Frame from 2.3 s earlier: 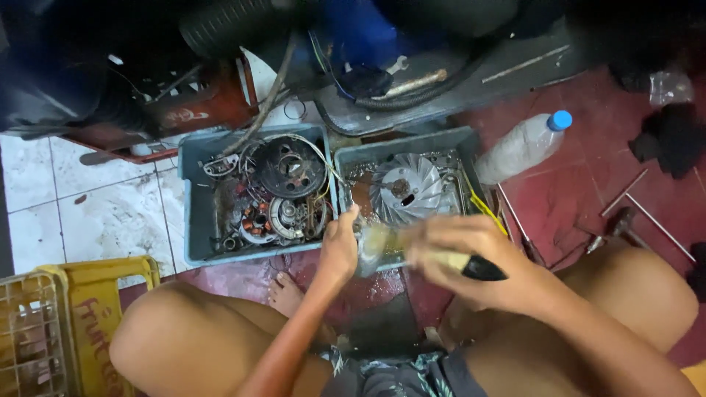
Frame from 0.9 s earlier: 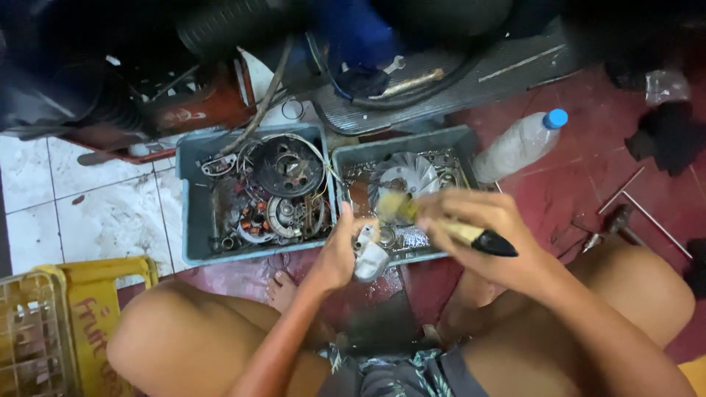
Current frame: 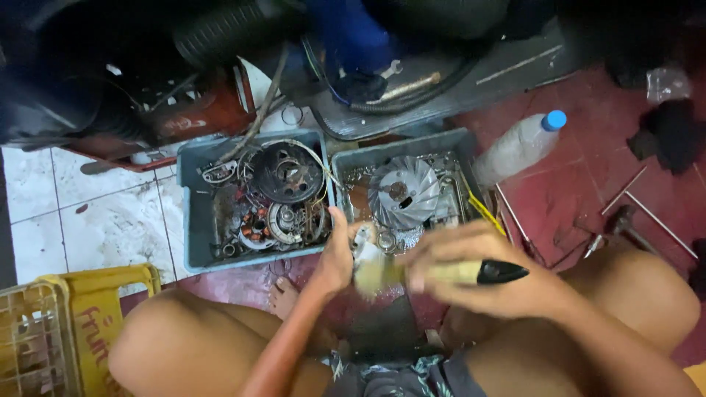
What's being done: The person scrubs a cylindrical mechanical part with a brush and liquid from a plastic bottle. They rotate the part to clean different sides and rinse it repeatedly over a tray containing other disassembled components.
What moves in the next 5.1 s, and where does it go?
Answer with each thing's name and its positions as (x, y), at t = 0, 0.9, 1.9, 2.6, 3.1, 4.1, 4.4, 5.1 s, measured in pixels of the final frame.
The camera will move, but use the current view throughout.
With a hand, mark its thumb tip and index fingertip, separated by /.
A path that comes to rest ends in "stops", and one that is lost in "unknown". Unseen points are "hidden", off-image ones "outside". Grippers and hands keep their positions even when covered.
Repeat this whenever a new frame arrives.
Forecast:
silver metal engine cover: (367, 251) (359, 246) (345, 228) (337, 227) (336, 225) (360, 240) stops
paintbrush with black-tipped handle: (447, 271) (439, 280) (411, 286) (406, 271) (403, 275) (420, 287) (413, 292) (426, 258)
left hand: (335, 205)/(371, 253) (346, 204)/(362, 219) (313, 211)/(338, 216) (304, 214)/(321, 220) (305, 212)/(323, 218) (333, 203)/(372, 223) (333, 202)/(364, 238) (334, 198)/(364, 216)
right hand: (414, 285)/(414, 293) (412, 293)/(424, 298) (394, 285)/(379, 274) (412, 268)/(395, 263) (399, 275)/(388, 276) (394, 297)/(379, 286) (392, 303)/(373, 297) (413, 265)/(399, 251)

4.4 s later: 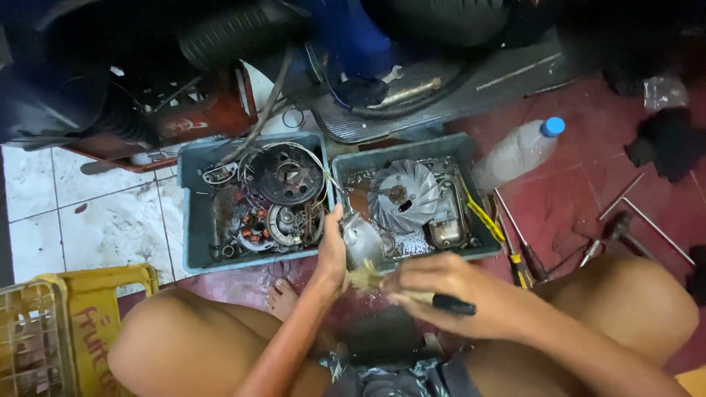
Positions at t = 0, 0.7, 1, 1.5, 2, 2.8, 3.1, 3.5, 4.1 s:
silver metal engine cover: (362, 243) (360, 242) (368, 242) (368, 229) (370, 237) (363, 239) (366, 239) (361, 228) (357, 224)
paintbrush with black-tipped handle: (415, 294) (428, 261) (419, 263) (406, 275) (406, 268) (406, 266) (398, 278) (406, 248) (409, 244)
left hand: (335, 204)/(365, 241) (336, 201)/(365, 219) (345, 196)/(347, 208) (343, 194)/(337, 209) (348, 206)/(358, 221) (370, 219)/(359, 229) (358, 219)/(349, 234) (349, 210)/(347, 227) (339, 201)/(339, 217)
right hand: (394, 306)/(375, 300) (414, 268)/(401, 254) (398, 260)/(390, 257) (394, 279)/(386, 279) (393, 280)/(382, 276) (402, 278)/(389, 276) (395, 289)/(386, 287) (401, 253)/(394, 246) (403, 252)/(397, 242)

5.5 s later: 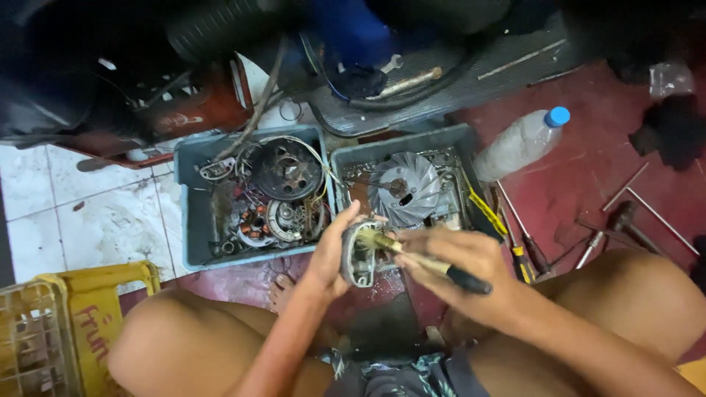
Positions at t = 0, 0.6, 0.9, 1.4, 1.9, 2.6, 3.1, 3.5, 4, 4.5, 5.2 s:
silver metal engine cover: (361, 254) (360, 253) (359, 254) (367, 258) (363, 251) (349, 240) stops
paintbrush with black-tipped handle: (426, 262) (423, 251) (420, 258) (421, 277) (414, 268) (404, 264) (404, 261) (410, 256) (407, 269) (407, 264) (419, 252)
left hand: (357, 202)/(378, 227) (339, 203)/(389, 216) (349, 204)/(394, 217) (362, 205)/(400, 226) (360, 209)/(382, 216) (334, 215)/(363, 212) (322, 216)/(348, 212) (320, 218)/(350, 210) (329, 220)/(357, 215) (326, 221)/(357, 214) (320, 217)/(355, 215)
right hand: (399, 269)/(400, 269) (413, 250)/(410, 265) (413, 268)/(405, 264) (412, 294)/(415, 288) (408, 275)/(407, 284) (402, 271)/(397, 280) (403, 263)/(394, 279) (406, 263)/(391, 264) (398, 275)/(383, 269) (398, 270)/(380, 254) (416, 254)/(396, 242)

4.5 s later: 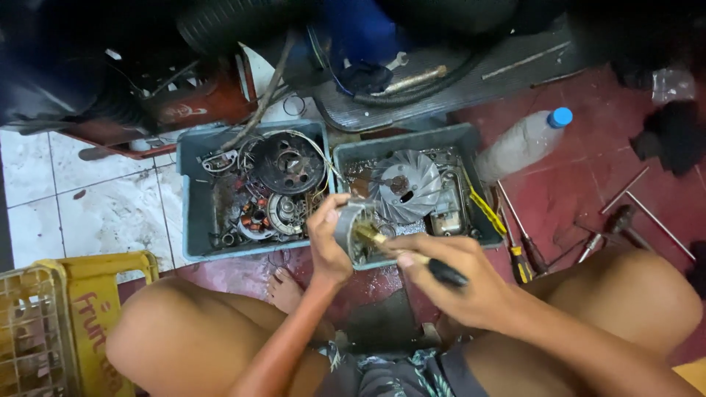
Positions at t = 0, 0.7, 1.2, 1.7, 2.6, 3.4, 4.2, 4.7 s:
silver metal engine cover: (352, 229) (351, 229) (347, 228) (350, 227) (334, 222) (337, 224) (347, 231) (349, 231)
paintbrush with black-tipped handle: (410, 256) (422, 244) (420, 240) (413, 261) (416, 257) (415, 247) (420, 246) (415, 264)
left hand: (330, 213)/(361, 208) (324, 209)/(358, 209) (322, 206)/(357, 206) (324, 208)/(353, 208) (302, 198)/(339, 200) (305, 198)/(343, 198) (310, 199)/(344, 195) (316, 195)/(349, 195)
right hand: (401, 261)/(383, 245) (420, 246)/(400, 234) (422, 241)/(398, 248) (407, 268)/(384, 259) (412, 262)/(391, 250) (415, 263)/(398, 242) (416, 260)/(404, 262) (410, 273)/(401, 279)

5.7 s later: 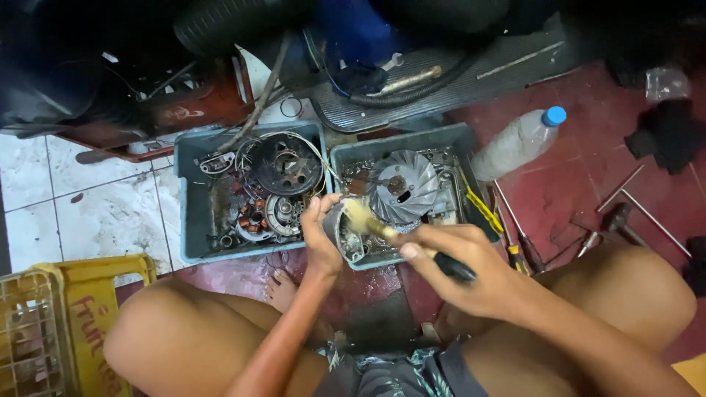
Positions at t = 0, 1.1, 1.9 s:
right hand: (403, 245)/(396, 257) (411, 240)/(396, 255) (411, 259)/(393, 250)

